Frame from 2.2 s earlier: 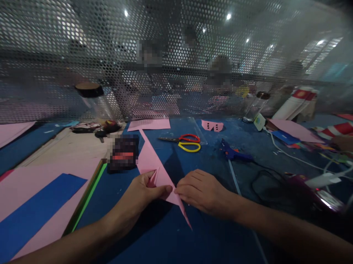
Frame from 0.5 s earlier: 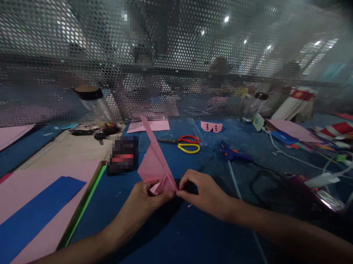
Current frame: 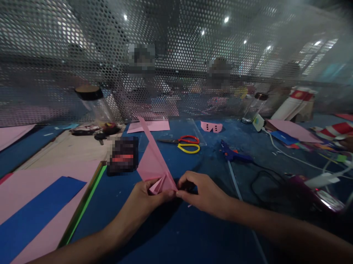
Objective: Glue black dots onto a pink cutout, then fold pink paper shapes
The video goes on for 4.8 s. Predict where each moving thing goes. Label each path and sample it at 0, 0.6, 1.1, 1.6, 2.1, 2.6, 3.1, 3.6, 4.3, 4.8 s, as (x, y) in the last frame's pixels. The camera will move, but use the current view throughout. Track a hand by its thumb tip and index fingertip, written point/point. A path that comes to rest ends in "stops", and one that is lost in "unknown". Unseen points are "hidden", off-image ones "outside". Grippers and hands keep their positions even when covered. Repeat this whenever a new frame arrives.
folded pink paper glasses: (157, 169) (158, 171) (157, 173) (158, 173) (158, 174) (157, 175) (157, 176) (158, 176) (162, 170) (167, 166)
left hand: (177, 190)/(174, 192) (177, 189)/(172, 198) (176, 189)/(174, 193) (176, 190)/(172, 196) (178, 193)/(176, 197) (178, 193)/(175, 196) (177, 191)/(173, 197) (178, 190)/(174, 195) (176, 187)/(174, 191) (179, 195)/(175, 200)
right hand: (178, 194)/(179, 191) (176, 201)/(178, 198) (176, 202)/(180, 200) (174, 203)/(180, 202) (177, 206)/(186, 205) (176, 208)/(186, 209) (175, 204)/(184, 210) (173, 207)/(180, 210) (177, 199)/(184, 207) (177, 194)/(184, 202)

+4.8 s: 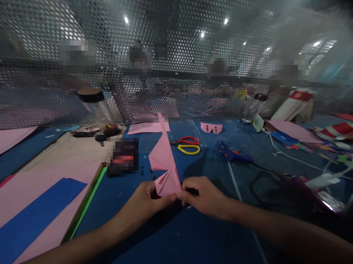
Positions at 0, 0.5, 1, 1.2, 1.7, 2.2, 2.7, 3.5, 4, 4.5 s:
folded pink paper glasses: (167, 167) (168, 167) (169, 166) (169, 166) (166, 169) (157, 182) (160, 186) (170, 217) stops
left hand: (179, 196)/(175, 201) (178, 196)/(173, 202) (177, 197)/(176, 197) (177, 197)/(177, 194) (172, 195)/(174, 185) (173, 185)/(172, 187) (176, 190)/(174, 190) (184, 205)/(183, 203) (185, 184)/(178, 194) (184, 187)/(176, 191)
right hand: (177, 195)/(184, 203) (177, 195)/(184, 204) (178, 195)/(184, 203) (179, 194)/(184, 203) (178, 199)/(183, 207) (175, 208)/(185, 215) (176, 207)/(185, 215) (179, 184)/(183, 187) (180, 181)/(183, 185) (179, 186)/(179, 184)

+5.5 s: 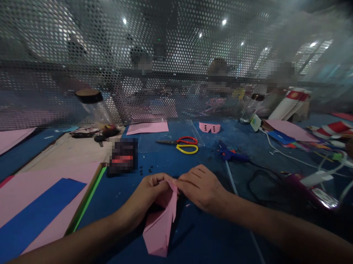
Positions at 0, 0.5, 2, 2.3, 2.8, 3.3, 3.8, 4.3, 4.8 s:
folded pink paper glasses: (164, 213) (166, 212) (174, 219) (173, 218) (172, 218) (172, 219) (175, 219) (178, 216) (180, 216)

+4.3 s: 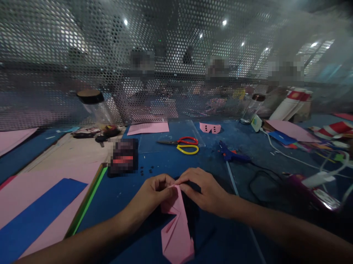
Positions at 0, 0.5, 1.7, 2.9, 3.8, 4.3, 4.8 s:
folded pink paper glasses: (178, 217) (180, 216) (180, 221) (178, 220) (182, 213) stops
left hand: (181, 187)/(173, 191) (183, 186)/(176, 191) (181, 190)/(175, 195) (180, 188)/(173, 197) (176, 183)/(171, 192) (174, 179)/(166, 189) (178, 183)/(175, 189)
right hand: (181, 187)/(177, 186) (178, 186)/(179, 186) (180, 191)/(182, 194) (178, 192)/(185, 200) (178, 193)/(189, 198) (179, 191)/(188, 198) (177, 198)/(183, 202)

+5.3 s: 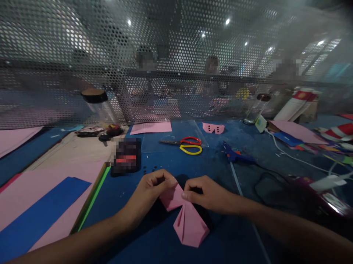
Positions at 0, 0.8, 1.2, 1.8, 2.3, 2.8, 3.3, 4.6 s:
folded pink paper glasses: (185, 206) (180, 187) (181, 188) (180, 190) (181, 191) (180, 189) (192, 187) (181, 176)
left hand: (178, 178)/(174, 188) (173, 171)/(171, 178) (180, 180)/(178, 181) (180, 182)/(177, 187) (181, 183)/(177, 186) (181, 181)/(178, 182) (178, 184)/(178, 171) (165, 165)/(163, 161)
right hand: (182, 196)/(187, 202) (183, 187)/(182, 188) (183, 188)/(185, 190) (181, 189)/(185, 193) (181, 189)/(186, 193) (182, 187)/(185, 192) (202, 170)/(194, 175) (193, 174)/(188, 173)

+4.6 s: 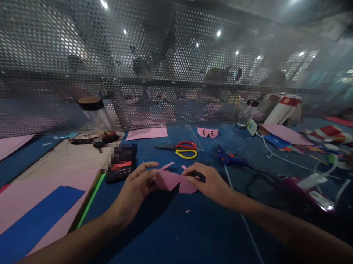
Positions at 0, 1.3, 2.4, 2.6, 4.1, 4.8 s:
folded pink paper glasses: (176, 180) (186, 228) (184, 233) (183, 238) (182, 242) (180, 244)
left hand: (160, 169)/(159, 166) (175, 191)/(175, 194) (174, 195)/(174, 201) (177, 195)/(176, 203) (174, 197)/(176, 203) (173, 198)/(175, 201)
right hand: (188, 178)/(183, 177) (180, 189)/(180, 189) (181, 183)/(179, 188) (179, 189)/(178, 192) (177, 196)/(177, 197) (177, 198)/(177, 199)

